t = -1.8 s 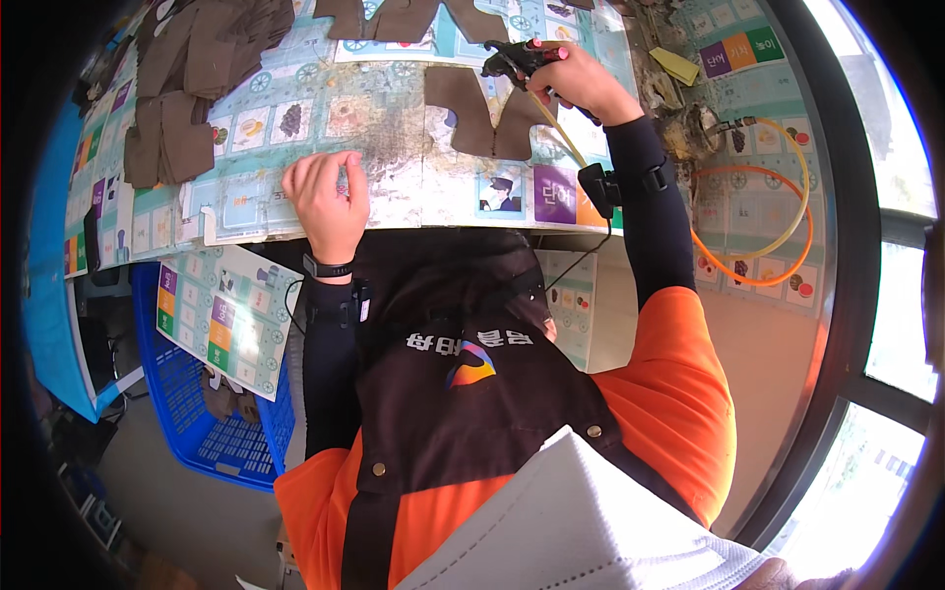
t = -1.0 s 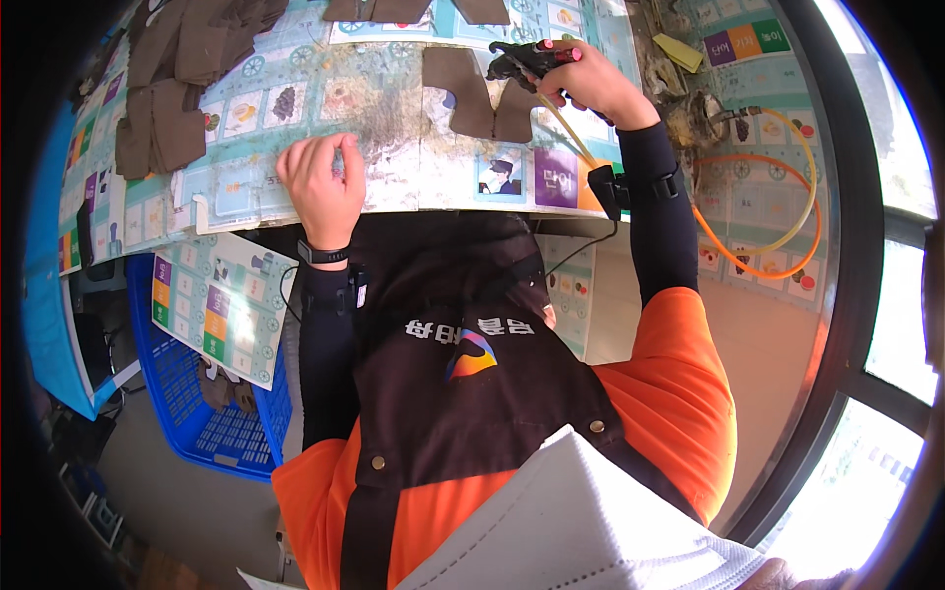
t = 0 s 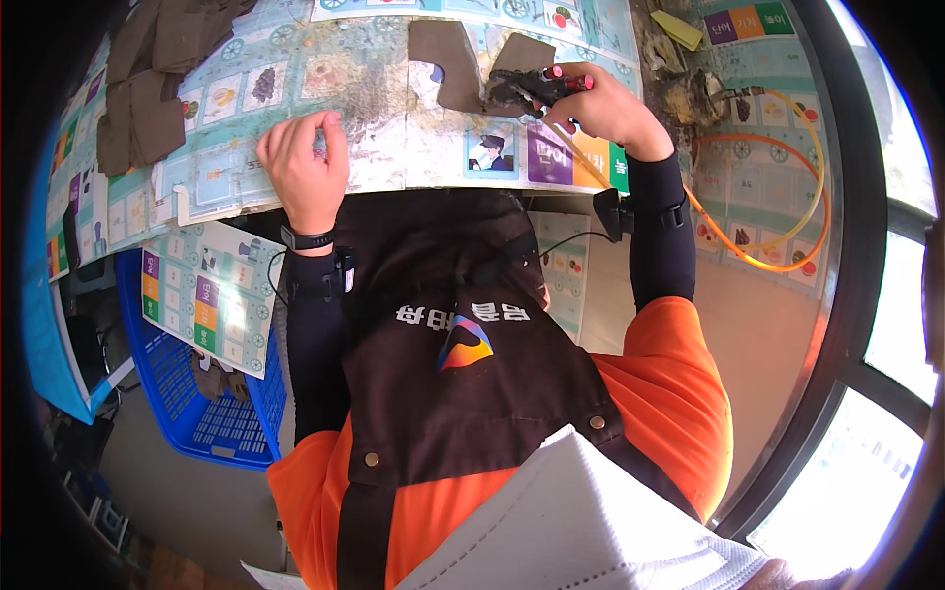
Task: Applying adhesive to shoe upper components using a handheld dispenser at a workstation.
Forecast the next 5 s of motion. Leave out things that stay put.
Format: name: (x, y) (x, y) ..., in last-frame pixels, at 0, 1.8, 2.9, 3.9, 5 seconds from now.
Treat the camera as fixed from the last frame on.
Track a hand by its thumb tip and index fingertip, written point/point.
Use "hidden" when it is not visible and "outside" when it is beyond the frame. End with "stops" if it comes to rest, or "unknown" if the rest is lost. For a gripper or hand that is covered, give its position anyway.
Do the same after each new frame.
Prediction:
black adhesive spray gun: (534, 88) (565, 59) (541, 64) (542, 98) (635, 148)
brown V-shaped shoe upper piece: (475, 78) (475, 78) (475, 78) (475, 78) (517, 61)
right hand: (552, 117)/(542, 99) (576, 83)/(577, 83) (552, 95)/(545, 81) (553, 126)/(544, 99) (586, 152)/(592, 127)

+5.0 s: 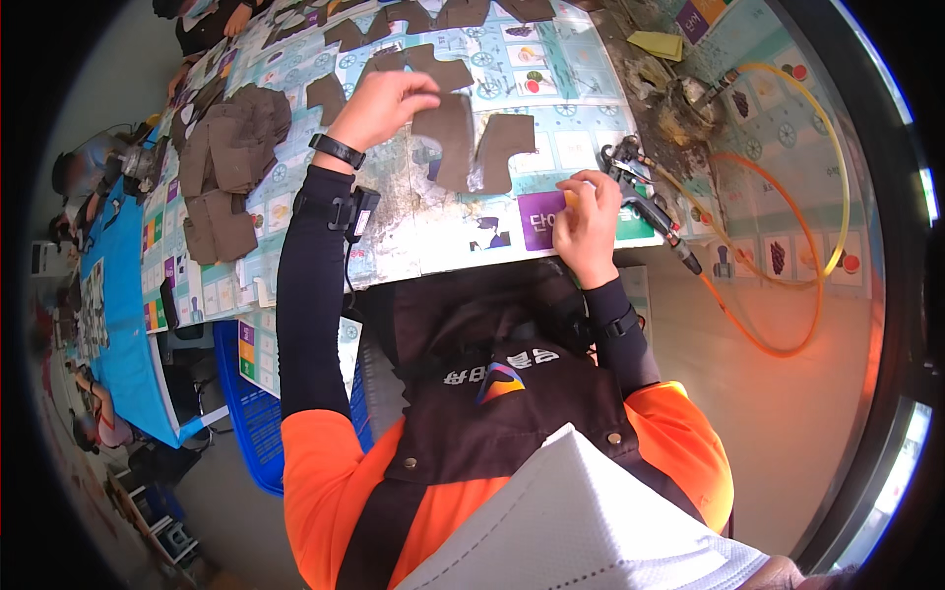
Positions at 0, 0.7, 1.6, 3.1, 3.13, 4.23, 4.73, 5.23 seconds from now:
brown V-shaped shoe upper piece: (472, 150) (476, 72) (464, 80) stops
brown V-shaped shoe upper piece: hidden hidden (205, 158) (357, 234) (372, 225) (484, 232) (470, 165) (471, 164)
left hand: (433, 101)/(431, 93) (437, 43)/(429, 39) (214, 177)/(202, 176) (304, 243)/(300, 228) (331, 235)/(323, 221) (423, 208)/(412, 188) (422, 140)/(411, 128) (402, 141)/(385, 117)
right hand: (575, 210)/(569, 185) (570, 210)/(566, 193) (568, 209)/(563, 192) (415, 271)/(404, 234) (411, 269)/(403, 236) (523, 172)/(531, 172) (511, 127)/(523, 121) (537, 129)/(547, 100)

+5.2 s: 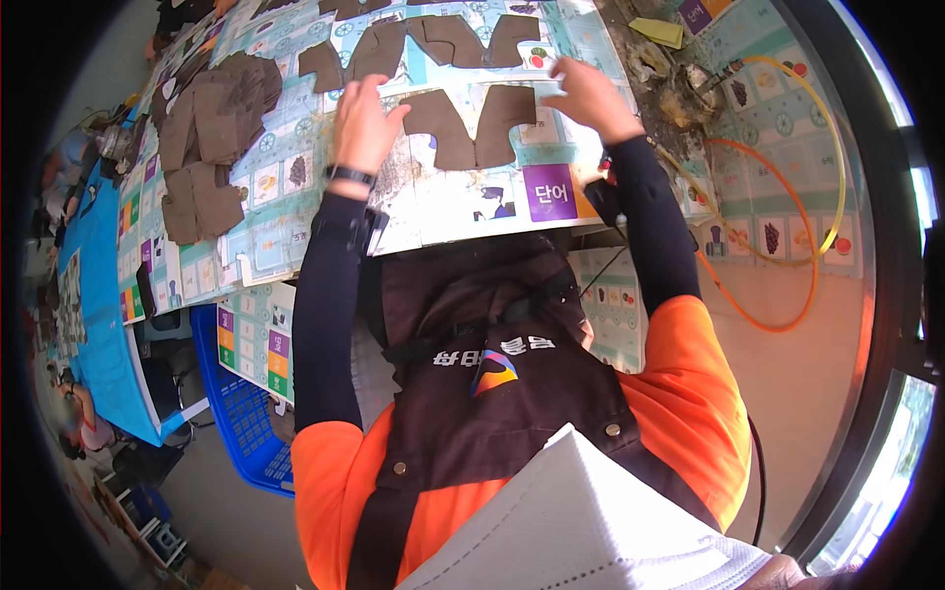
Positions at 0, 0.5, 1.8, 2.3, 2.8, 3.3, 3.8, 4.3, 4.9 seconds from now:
black adhesive spray gun: (608, 180) (605, 140) (440, 82) (446, 105) (464, 133) (481, 146) (500, 103) (512, 78) (504, 121)
left hand: (403, 105)/(387, 80) (343, 186)/(342, 174) (343, 189)/(346, 183) stops
right hand: (544, 100)/(556, 73) (639, 174)/(634, 135) (505, 98)/(501, 90) (518, 116)/(516, 111) (525, 145)/(519, 139) (540, 160)/(531, 153) (542, 126)/(539, 121) (543, 96)/(551, 104) (540, 147)/(543, 145)

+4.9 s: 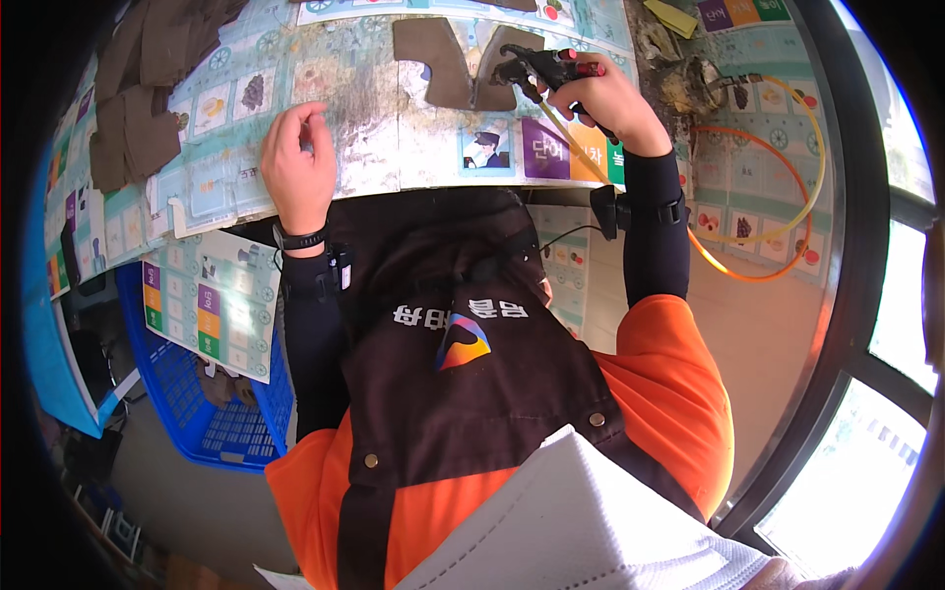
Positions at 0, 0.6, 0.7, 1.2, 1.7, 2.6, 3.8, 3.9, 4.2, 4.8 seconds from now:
black adhesive spray gun: (546, 68) (531, 73) (529, 65) (522, 39) (583, 65) (642, 147) stops
brown V-shaped shoe upper piece: (467, 74) (467, 74) (467, 74) (467, 74) (467, 74) (478, 65) (573, 11) stops
printed teal picture board: (421, 7) (421, 7) (421, 7) (421, 7) (421, 7) (421, 7) (421, 7) (421, 7) (421, 7) outside
left hand: (317, 115)/(320, 107) (316, 116)/(320, 106) (316, 116)/(320, 106) (316, 115)/(320, 106) (336, 99)/(329, 76) (428, 35)/(427, 8) outside outside (264, 15)/(250, 37) (315, 13)/(293, 26)
right hand: (560, 102)/(562, 101) (551, 105)/(542, 96) (546, 96)/(536, 89) (530, 69)/(526, 60) (582, 93)/(582, 66) (584, 140)/(589, 116) (573, 139)/(578, 121) stops

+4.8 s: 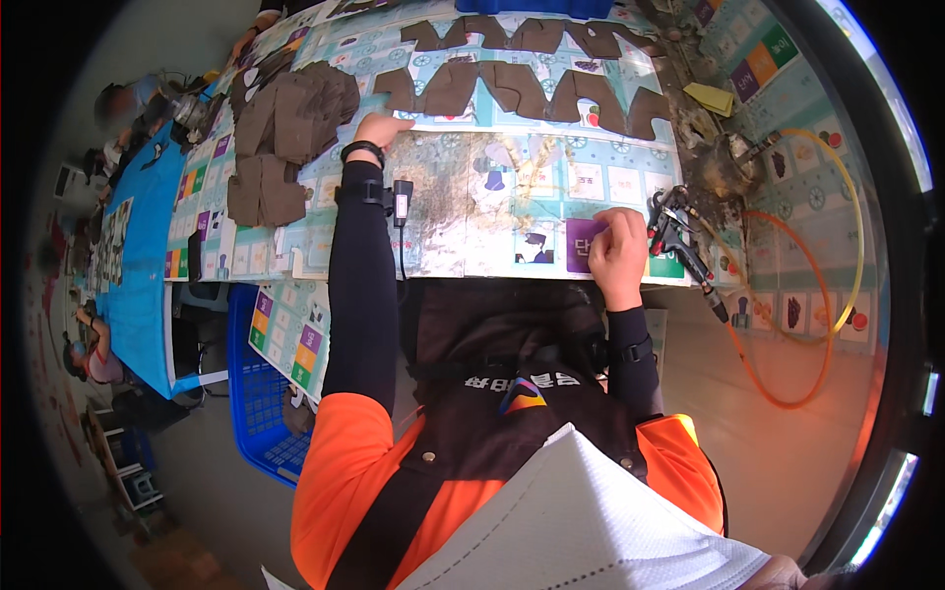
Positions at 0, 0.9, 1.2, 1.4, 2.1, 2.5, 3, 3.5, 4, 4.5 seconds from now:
brown V-shaped shoe upper piece: (540, 96) (540, 96) (531, 112) (524, 123) (404, 179) (176, 241) (139, 312) (133, 280) hidden hidden
brown V-shaped shoe upper piece: (619, 112) (619, 112) (614, 115) (619, 121) (564, 94) (206, 128) (134, 261) (132, 253) hidden hidden
printed teal picture board: (524, 71) (521, 81) (513, 84) (499, 99) (293, 200) (126, 317) (121, 333) (127, 287) (129, 377) (129, 377)
printed teal picture board: (295, 336) (295, 336) (295, 336) (295, 336) (295, 336) (295, 336) (295, 336) (295, 336) (305, 334) (272, 369)
left hand: (410, 126)/(395, 134) (402, 151)/(403, 142) (401, 169)/(403, 158) (387, 199)/(389, 186) (289, 349)/(276, 313) (202, 365)/(197, 350) (184, 385)/(171, 376) (135, 342)/(143, 339) (360, 363)/(382, 360) (346, 403)/(341, 399)
right hand: (608, 233)/(603, 221) (605, 232)/(600, 220) (606, 230)/(600, 220) (606, 231)/(600, 220) (605, 227)/(600, 217) (610, 227)/(601, 216) (612, 222)/(605, 214) (622, 218)/(615, 210) (616, 218)/(604, 211) (611, 222)/(602, 217)

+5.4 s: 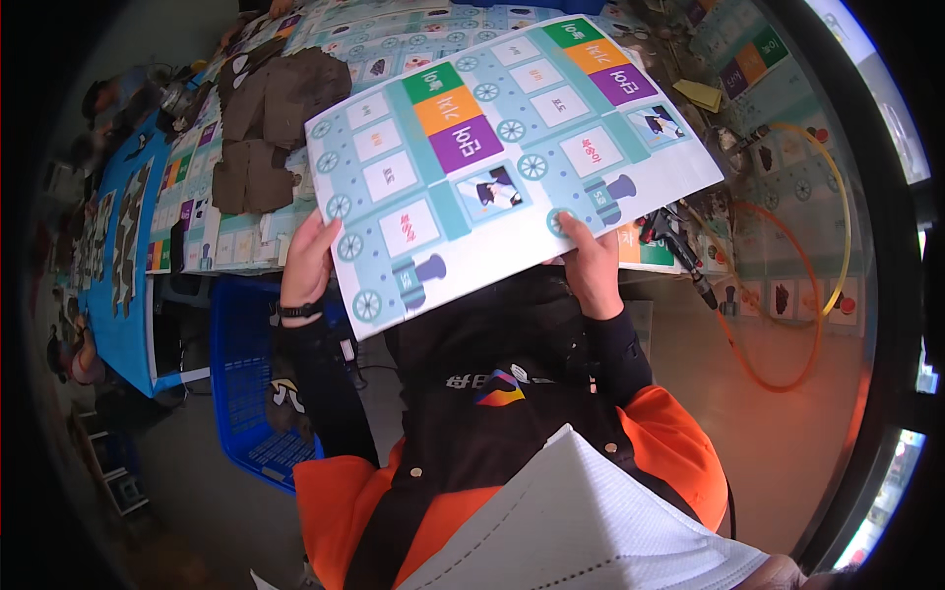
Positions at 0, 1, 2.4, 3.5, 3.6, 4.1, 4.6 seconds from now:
black adhesive spray gun: (672, 239) (672, 239) (672, 239) (672, 239) (672, 239) (672, 239) (646, 231)
brown V-shaped shoe upper piece: hidden hidden (268, 96) (499, 192) (496, 186) stops
printed teal picture board: (509, 159) (524, 80) (508, 94) stops
left hand: (335, 219)/(346, 200) (410, 100)/(391, 87) (259, 114)/(257, 91) (459, 168)/(453, 159) (463, 157)/(455, 148) (460, 168)/(426, 144) (391, 195)/(381, 182)
right hand: (562, 213)/(562, 195) (601, 222)/(604, 206) (595, 238)/(592, 225) (550, 178)/(550, 177) (545, 168)/(547, 175) (537, 173)/(552, 193) (659, 253)/(664, 217)

